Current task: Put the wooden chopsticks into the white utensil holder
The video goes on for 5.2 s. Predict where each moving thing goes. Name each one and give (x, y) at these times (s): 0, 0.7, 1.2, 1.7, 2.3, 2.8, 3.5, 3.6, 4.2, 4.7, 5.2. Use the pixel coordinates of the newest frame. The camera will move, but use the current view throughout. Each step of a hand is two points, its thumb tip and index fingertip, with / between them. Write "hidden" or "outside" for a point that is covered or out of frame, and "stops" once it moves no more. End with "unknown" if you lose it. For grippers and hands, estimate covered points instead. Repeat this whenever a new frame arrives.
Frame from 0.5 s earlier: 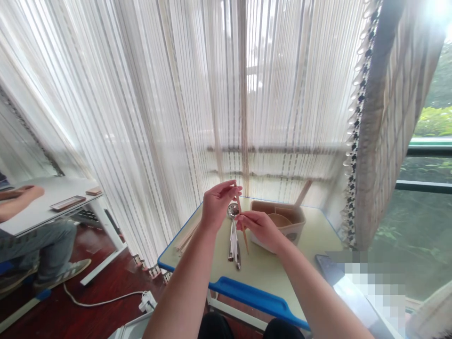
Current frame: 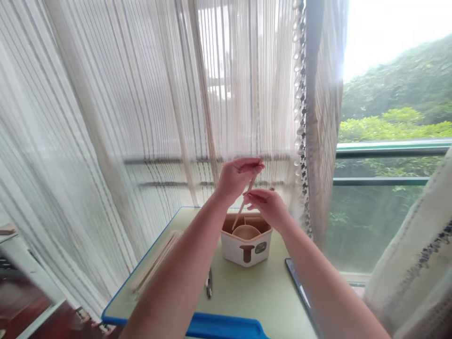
brown wooden chopstick: (245, 199) (271, 187) (271, 197) (269, 200) (270, 205) (270, 202) (271, 207) (270, 208) (272, 207) hidden hidden
left hand: (264, 167)/(262, 160) (280, 162)/(279, 155) (280, 175)/(277, 169) (275, 182)/(274, 179) (273, 197)/(273, 196) (250, 194)/(247, 186) (270, 198)/(272, 199) (271, 199)/(272, 197) (275, 203)/(273, 201) (267, 207)/(261, 197) (170, 256)/(173, 247)
right hand: (246, 196)/(243, 195) (271, 188)/(266, 189) (271, 197)/(267, 197) (281, 193)/(276, 193) (275, 194)/(270, 194) (273, 194)/(269, 192) (275, 196)/(272, 194) (275, 196)/(272, 194) (277, 200)/(273, 199) (280, 205)/(277, 203) (188, 283)/(185, 276)

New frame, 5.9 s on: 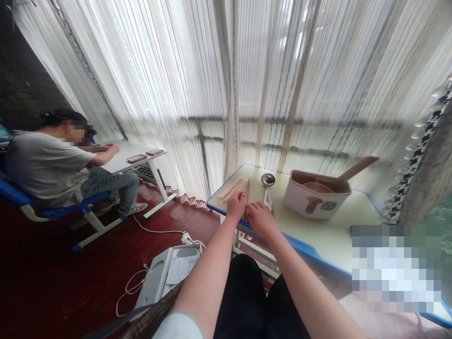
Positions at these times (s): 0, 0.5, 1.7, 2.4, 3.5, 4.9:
brown wooden chopstick: (247, 198) (248, 198) (280, 172) (362, 144) (360, 161) (344, 172)
left hand: (242, 196)/(244, 192) (242, 196)/(243, 191) (279, 181)/(281, 176) (341, 163)/(345, 162) (348, 170)/(353, 167) (349, 173)/(348, 174)
right hand: (251, 215)/(246, 210) (253, 214)/(248, 215) (291, 165)/(296, 145) (394, 126)/(397, 119) (403, 139)/(408, 127) (377, 155)/(370, 153)

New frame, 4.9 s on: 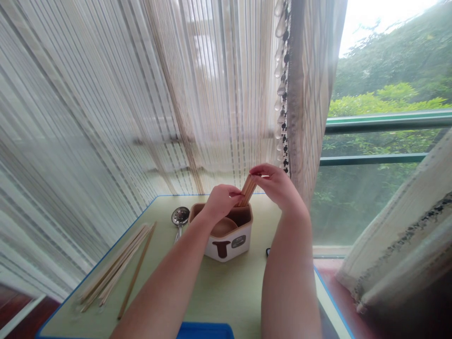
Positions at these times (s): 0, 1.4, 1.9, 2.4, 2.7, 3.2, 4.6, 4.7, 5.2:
brown wooden chopstick: (138, 269) (138, 269) (138, 269) (144, 275) (144, 278) (115, 275) (246, 168) (242, 169) (243, 180)
left hand: (244, 197)/(245, 196) (117, 260)/(120, 256) (111, 269)/(115, 264) (112, 273)/(114, 268) (112, 274)/(115, 270) (132, 275)/(128, 257) (234, 194)/(237, 191) (231, 194)/(234, 190) (237, 202)/(236, 205)
right hand: (255, 177)/(250, 174) (123, 234)/(105, 230) (140, 283)/(134, 287) (146, 278)/(138, 287) (142, 285)/(136, 291) (105, 283)/(99, 284) (246, 166)/(243, 162) (242, 169)/(238, 165) (243, 170)/(241, 170)

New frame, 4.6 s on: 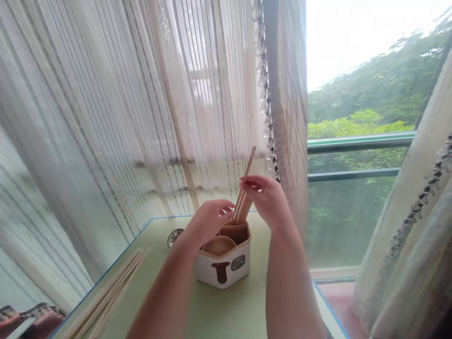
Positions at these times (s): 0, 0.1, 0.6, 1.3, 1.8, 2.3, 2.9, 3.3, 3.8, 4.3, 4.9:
brown wooden chopstick: (244, 186) (240, 188) (241, 201) (241, 210) (240, 212) (239, 212) (240, 213) (240, 214) hidden hidden hidden
left hand: (233, 211)/(236, 208) (231, 211)/(234, 208) (237, 219)/(236, 223) (236, 221)/(236, 222) (241, 220)/(239, 223) (239, 220)/(242, 218) (240, 214)/(243, 217) (241, 216)/(243, 218) (230, 201)/(224, 184) (132, 278)/(127, 267) unknown
right hand: (243, 184)/(241, 180) (240, 187)/(237, 183) (241, 187)/(239, 188) (245, 183)/(242, 174) (244, 190)/(240, 189) (248, 199)/(242, 195) (252, 197)/(245, 195) (249, 196)/(247, 194) (253, 174)/(254, 165) (150, 226)/(149, 207) (151, 299)/(146, 290)

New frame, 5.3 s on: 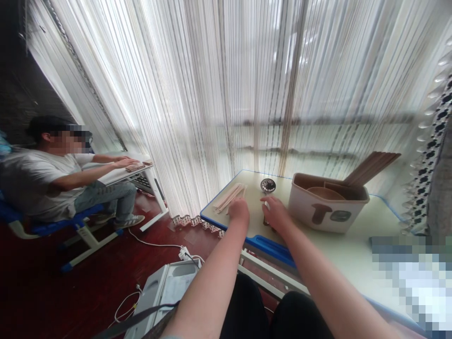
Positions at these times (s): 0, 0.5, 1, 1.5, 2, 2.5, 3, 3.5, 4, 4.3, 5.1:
pale disposable chopstick pair: (235, 200) (257, 193) (265, 200) (257, 200) (251, 203) (328, 157) (318, 175) (317, 177) (309, 181) (308, 182) (307, 184)
left hand: (241, 204)/(243, 203) (251, 202)/(250, 199) (257, 206)/(256, 205) (251, 205)/(253, 205) (248, 201)/(253, 199) (294, 168)/(292, 166) (339, 156)/(336, 159) (336, 153)/(329, 153) (325, 161)/(321, 161) (321, 166)/(321, 162) (319, 172)/(319, 171)
right hand: (265, 204)/(260, 200) (267, 194)/(264, 193) (276, 190)/(274, 194) (273, 192)/(270, 194) (263, 200)/(259, 198) (328, 167)/(321, 166) (320, 181)/(316, 185) (324, 181)/(319, 184) (319, 183)/(315, 186) (320, 184)/(317, 188) (332, 180)/(324, 176)

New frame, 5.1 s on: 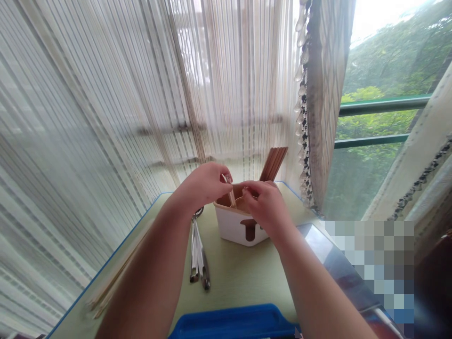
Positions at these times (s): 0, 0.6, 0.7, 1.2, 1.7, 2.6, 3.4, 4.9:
pale disposable chopstick pair: hidden hidden hidden hidden hidden (141, 259) (144, 260) (176, 224)
left hand: (232, 185)/(232, 184) (187, 168)/(174, 158) (172, 192)/(163, 184) (152, 262)/(157, 252) (152, 265)/(156, 258) (157, 261)/(161, 260) (152, 263)/(156, 256) (129, 261)/(151, 251)
right hand: (247, 190)/(239, 187) (234, 201)/(227, 186) (223, 214)/(214, 201) (182, 250)/(181, 230) (188, 244)/(186, 234) (187, 247)/(184, 243) (186, 248)/(185, 247) (208, 226)/(201, 211)

